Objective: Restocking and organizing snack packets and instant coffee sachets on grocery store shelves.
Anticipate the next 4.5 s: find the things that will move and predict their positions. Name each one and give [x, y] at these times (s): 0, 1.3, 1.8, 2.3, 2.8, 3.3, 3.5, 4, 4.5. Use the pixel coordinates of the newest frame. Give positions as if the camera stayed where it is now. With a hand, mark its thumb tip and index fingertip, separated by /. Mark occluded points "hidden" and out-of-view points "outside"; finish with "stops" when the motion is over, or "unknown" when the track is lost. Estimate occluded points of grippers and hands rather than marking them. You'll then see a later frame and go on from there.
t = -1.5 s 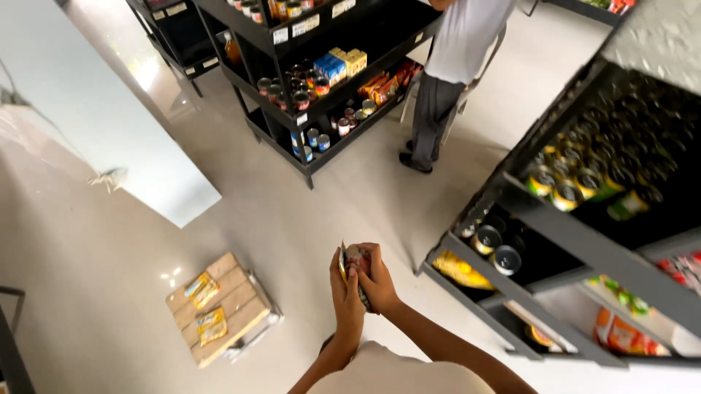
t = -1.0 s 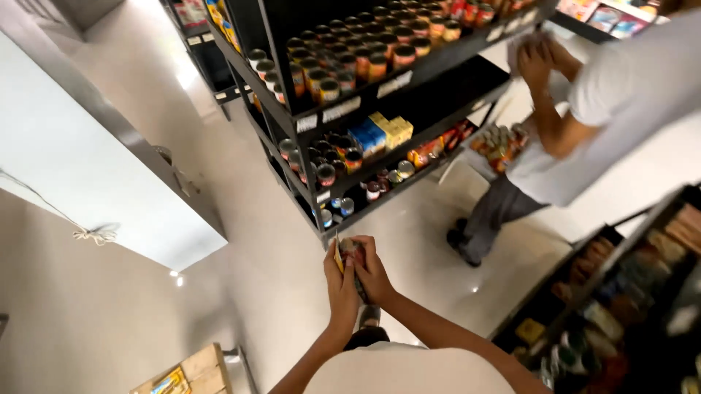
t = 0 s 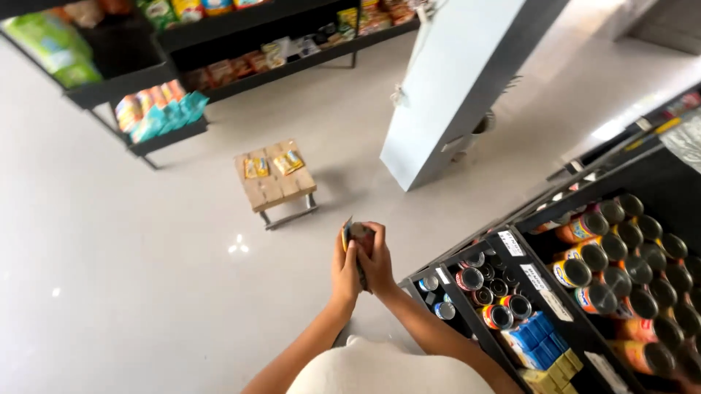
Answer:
red floral cloth: [361, 241] [182, 101] [114, 61] [106, 49] [176, 88] [241, 142] [245, 148] [198, 161] [105, 171]
yellow Energen sachet: [347, 238] [147, 85] [60, 19] outside [174, 51] [258, 121] [258, 139] stops
yellow Energen sachet: [256, 167] [256, 167] [256, 167] [256, 167] [256, 167] [256, 167] [245, 146] [211, 149] [99, 149]
left hand: [353, 242]/[347, 222] [172, 109]/[170, 111] [80, 56]/[99, 54] [81, 22]/[101, 29] [191, 65]/[196, 72] [255, 140]/[251, 128] [246, 162]/[254, 146] [213, 163]/[211, 163] [108, 163]/[126, 176]
right hand: [352, 245]/[363, 225] [169, 96]/[173, 89] [103, 56]/[107, 48] [95, 35]/[108, 33] [172, 78]/[184, 78] [247, 132]/[258, 137] [255, 137]/[264, 146] [207, 157]/[216, 167] [113, 174]/[119, 186]

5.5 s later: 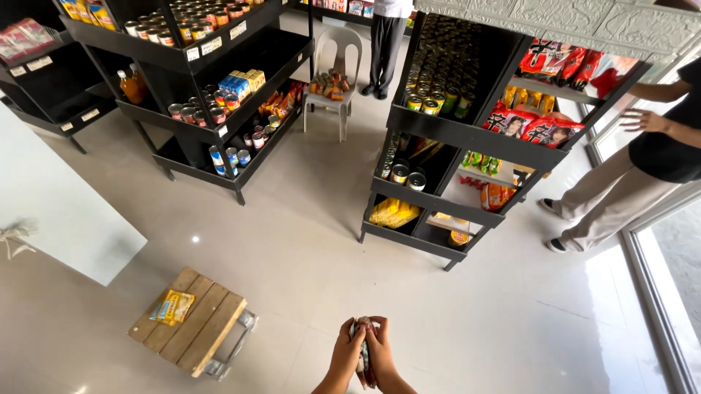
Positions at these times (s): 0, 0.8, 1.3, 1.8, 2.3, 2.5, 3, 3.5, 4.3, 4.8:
red floral cloth: [365, 350] [330, 355] [320, 353] [294, 362] [292, 360] [290, 356] [300, 354] [277, 351] [278, 345] [245, 350]
yellow Energen sachet: [355, 333] [279, 339] [265, 352] [250, 352] [246, 360] [248, 372] [219, 361] [229, 348] [242, 357] [207, 353]
left hand: [362, 327]/[355, 321] [319, 351]/[317, 326] [303, 356]/[303, 338] [278, 343]/[286, 332] [273, 351]/[283, 339] [270, 350]/[277, 342] [253, 323]/[249, 317] [241, 313]/[269, 301] [248, 325]/[266, 318] [192, 339]/[204, 345]
right hand: [369, 327]/[368, 321] [328, 345]/[330, 336] [313, 344]/[323, 332] [267, 367]/[295, 328] [274, 371]/[290, 327] [274, 369]/[278, 331] [283, 360]/[280, 319] [256, 368]/[259, 326] [253, 360]/[257, 320] [225, 358]/[226, 320]

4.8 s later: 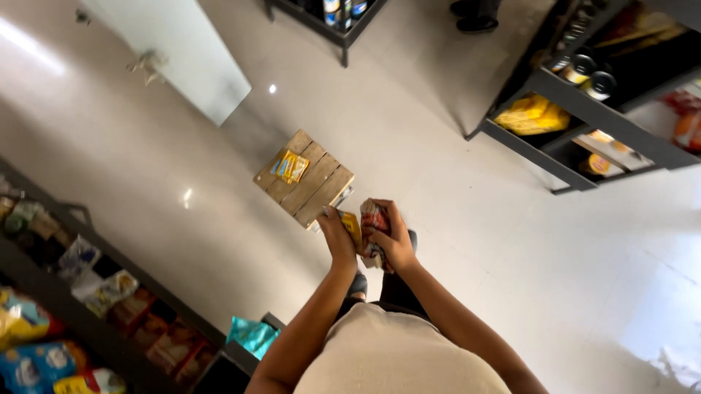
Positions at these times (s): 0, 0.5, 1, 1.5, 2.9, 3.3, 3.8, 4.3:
red floral cloth: [375, 230] [357, 175] [353, 163] [374, 82] [297, 107] [251, 155] [229, 190] [229, 190]
yellow Energen sachet: [291, 167] [291, 167] [291, 167] [291, 167] [291, 167] [291, 167] [291, 167] [189, 193]
yellow Energen sachet: [350, 229] [315, 171] [315, 160] [315, 160] [315, 160] [315, 160] [206, 190] [167, 195]
yellow Energen sachet: [282, 165] [282, 165] [282, 165] [282, 165] [282, 165] [282, 165] [282, 165] [180, 193]
left hand: [329, 208]/[335, 214] [308, 173]/[296, 186] [321, 172]/[311, 180] [356, 49]/[354, 58] [307, 146]/[306, 152] [272, 188]/[267, 197] [237, 210]/[238, 222] [203, 218]/[207, 225]
right hand: [370, 240]/[371, 202] [346, 175]/[334, 147] [338, 154]/[338, 139] [362, 69]/[355, 51] [296, 110]/[275, 104] [249, 151]/[227, 156] [193, 170]/[178, 167] [193, 196]/[184, 194]

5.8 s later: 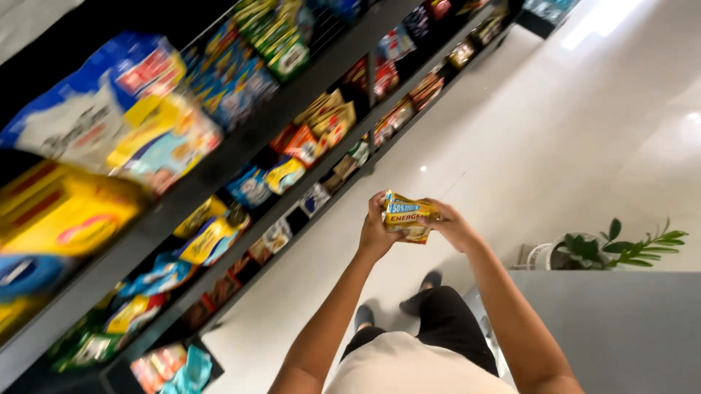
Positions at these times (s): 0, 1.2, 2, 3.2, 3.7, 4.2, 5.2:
yellow Energen sachet: [407, 217] outside outside hidden hidden hidden hidden
yellow Energen sachet: [406, 210] outside outside hidden hidden hidden hidden
yellow Energen sachet: [407, 213] outside outside hidden hidden hidden hidden
left hand: [411, 234]/[386, 194] outside outside [380, 169]/[369, 173] [359, 236]/[351, 247] [330, 298]/[327, 311] [323, 377]/outside
right hand: [421, 221]/[422, 200] outside outside [362, 151]/[357, 158] [326, 223]/[322, 237] [295, 296]/[299, 311] [289, 378]/[300, 386]

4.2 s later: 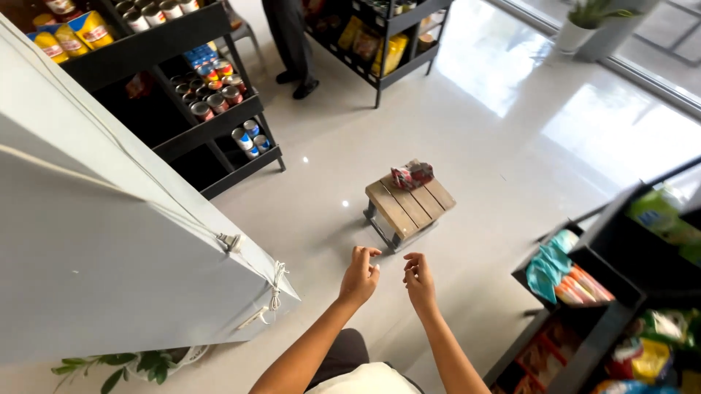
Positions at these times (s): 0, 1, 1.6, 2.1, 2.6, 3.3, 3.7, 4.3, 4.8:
red floral cloth: [412, 175] [412, 175] [412, 175] [412, 175] [412, 175] [412, 175] [412, 175] [412, 175] [383, 170]
left hand: [375, 269]/[378, 256] [379, 205]/[378, 193] [396, 198]/[393, 187] [399, 197]/[396, 186] [394, 210]/[390, 200] [379, 235]/[376, 230] [359, 224]/[356, 224] [366, 231]/[362, 230] [366, 237]/[362, 234]
right hand: [410, 274]/[405, 259] [407, 207]/[398, 201] [419, 195]/[409, 190] [421, 195]/[412, 191] [424, 203]/[416, 200] [424, 227]/[418, 226] [412, 217]/[425, 210] [408, 215]/[418, 214] [394, 217]/[408, 216]

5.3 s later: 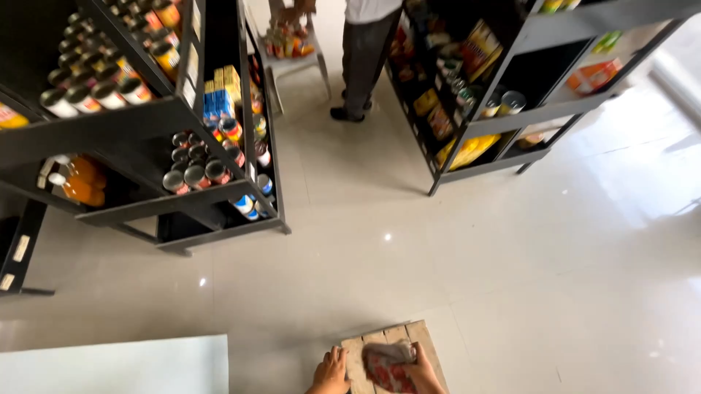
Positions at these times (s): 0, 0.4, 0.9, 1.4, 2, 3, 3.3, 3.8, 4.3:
red floral cloth: [391, 367] [369, 367] outside outside outside outside hidden outside outside
left hand: [351, 381]/[347, 349] [386, 305]/[378, 310] [372, 355]/[375, 367] [385, 326]/[381, 318] outside outside outside outside outside/[381, 393]
right hand: [400, 366]/[404, 348] [427, 273]/[417, 272] [371, 388]/[370, 346] [406, 340]/[405, 322] outside outside outside outside [404, 380]/outside

